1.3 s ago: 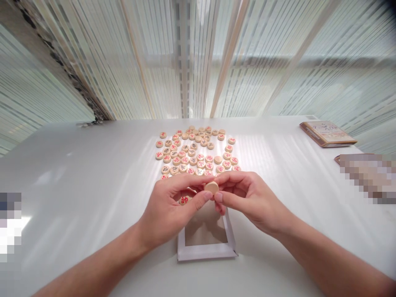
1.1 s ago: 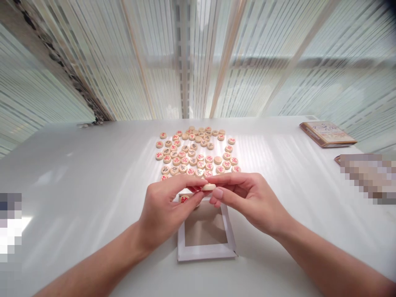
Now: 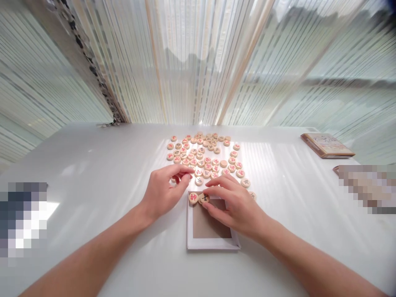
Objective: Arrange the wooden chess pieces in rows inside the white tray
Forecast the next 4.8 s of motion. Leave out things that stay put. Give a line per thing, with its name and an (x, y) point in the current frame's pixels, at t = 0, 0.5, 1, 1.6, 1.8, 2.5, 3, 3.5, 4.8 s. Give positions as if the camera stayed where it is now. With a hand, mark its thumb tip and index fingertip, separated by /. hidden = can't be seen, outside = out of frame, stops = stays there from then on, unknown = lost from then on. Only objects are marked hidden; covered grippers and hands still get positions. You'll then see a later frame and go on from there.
round wooden chess piece with red character: (226, 143) (226, 143) (226, 143) (226, 143) (226, 143) (226, 143) (226, 143) (227, 141) (210, 171)
left hand: (189, 176)/(194, 176) (188, 178)/(194, 177) (187, 178)/(193, 177) (182, 174)/(188, 173) (180, 172)/(184, 171) (182, 170)/(186, 170) (192, 157)/(196, 155) (184, 163)/(191, 161) (214, 174)/(213, 172)
right hand: (207, 201)/(204, 198) (209, 200)/(207, 198) (208, 200)/(206, 199) (225, 176)/(223, 177) (231, 167)/(230, 169) (238, 160)/(235, 164) (247, 150)/(244, 152) (223, 143)/(224, 137) (210, 177)/(210, 167)

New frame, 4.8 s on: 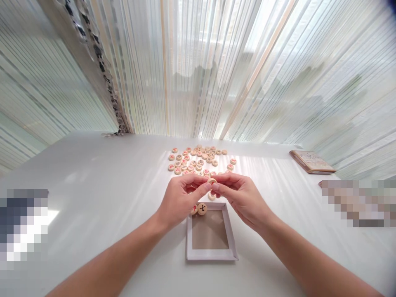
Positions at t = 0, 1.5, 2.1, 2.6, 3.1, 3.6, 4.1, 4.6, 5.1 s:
round wooden chess piece with red character: (212, 182) (213, 182) (215, 183) (218, 188) (217, 184) (220, 187) (219, 189) (217, 185) (216, 182)
left hand: (214, 185)/(214, 184) (214, 183)/(217, 179) (218, 186)/(217, 177) (216, 195)/(226, 184) (217, 191)/(219, 180) (215, 195)/(223, 182) (220, 199)/(225, 187) (216, 188)/(218, 181) (215, 190)/(216, 181)
right hand: (212, 188)/(211, 179) (216, 184)/(210, 177) (214, 188)/(211, 177) (213, 195)/(218, 190) (216, 184)/(210, 181) (214, 200)/(218, 188) (215, 190)/(217, 191) (214, 193)/(212, 180) (213, 193)/(215, 180)

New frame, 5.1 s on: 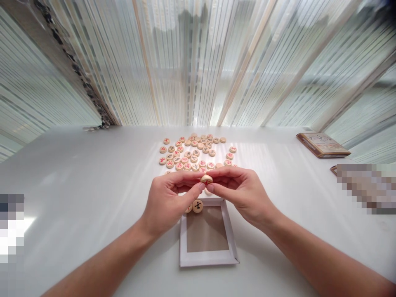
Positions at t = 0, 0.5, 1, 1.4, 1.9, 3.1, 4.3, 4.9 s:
round wooden chess piece with red character: (207, 179) (207, 177) (205, 177) (206, 177) (208, 180) (209, 188) (209, 188) (211, 207)
left hand: (208, 187)/(209, 176) (205, 185)/(205, 172) (209, 184)/(207, 170) (209, 180)/(206, 176) (216, 193)/(212, 174) (214, 196)/(214, 183) (201, 188)/(208, 192) (188, 179)/(197, 178)
right hand: (205, 190)/(207, 175) (206, 186)/(206, 172) (207, 185)/(203, 170) (206, 182)/(201, 185) (208, 176)/(212, 195) (203, 194)/(209, 194) (204, 196)/(201, 189) (216, 211)/(214, 213)

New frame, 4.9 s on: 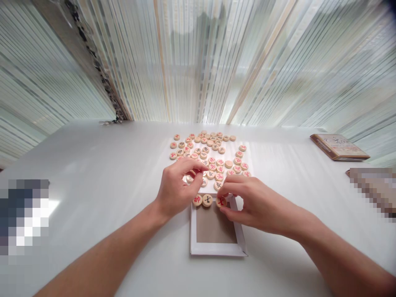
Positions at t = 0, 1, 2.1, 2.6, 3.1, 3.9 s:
round wooden chess piece with red character: (242, 148) (242, 148) (243, 147) (253, 156) (230, 165) (221, 176)
left hand: (199, 173)/(208, 172) (208, 179)/(213, 178) (203, 172)/(209, 175) (203, 172)/(209, 175) (210, 174)/(213, 174) (221, 179)/(223, 177)
right hand: (225, 205)/(223, 207) (220, 202)/(225, 212) (249, 154)/(240, 147) (251, 156)/(247, 153) (230, 165)/(229, 160) (222, 184)/(222, 174)

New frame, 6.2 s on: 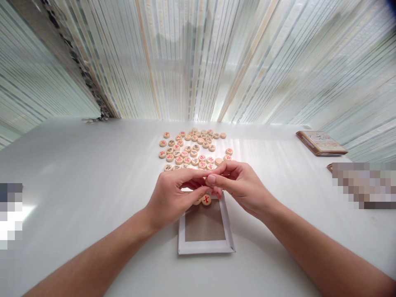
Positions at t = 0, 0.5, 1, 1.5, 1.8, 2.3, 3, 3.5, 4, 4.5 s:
round wooden chess piece with red character: (210, 180) (208, 176) (211, 178) (211, 179) (209, 179) (208, 178) (210, 173) (209, 174) (208, 172) (208, 171)
left hand: (212, 189)/(222, 173) (211, 186)/(214, 168) (209, 186)/(217, 170) (211, 188)/(221, 173) (213, 188)/(218, 174) (216, 178)/(216, 173) (212, 181)/(210, 170) (212, 180)/(210, 170) (211, 179)/(209, 169) (211, 181)/(209, 165)
right hand: (206, 183)/(212, 182) (207, 180)/(205, 175) (204, 193)/(211, 180) (205, 187)/(211, 181) (207, 185)/(211, 182) (208, 181)/(204, 178) (208, 179)/(207, 170) (208, 179)/(207, 170) (208, 180)/(207, 169) (208, 181)/(207, 164)

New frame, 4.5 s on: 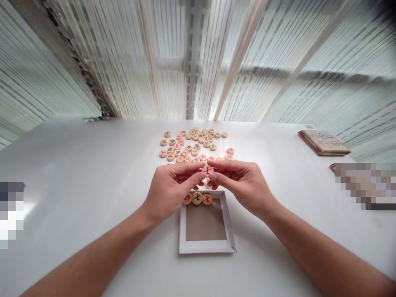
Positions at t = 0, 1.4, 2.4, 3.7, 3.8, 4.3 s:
left hand: (211, 180)/(209, 165) (213, 184)/(216, 170) (214, 183)/(217, 169) (212, 182)/(214, 170) (211, 181)/(212, 169) (205, 179)/(208, 178)
right hand: (208, 181)/(207, 163) (204, 188)/(207, 179) (204, 189)/(201, 177) (206, 189)/(201, 176) (207, 185)/(201, 173) (203, 189)/(201, 173)

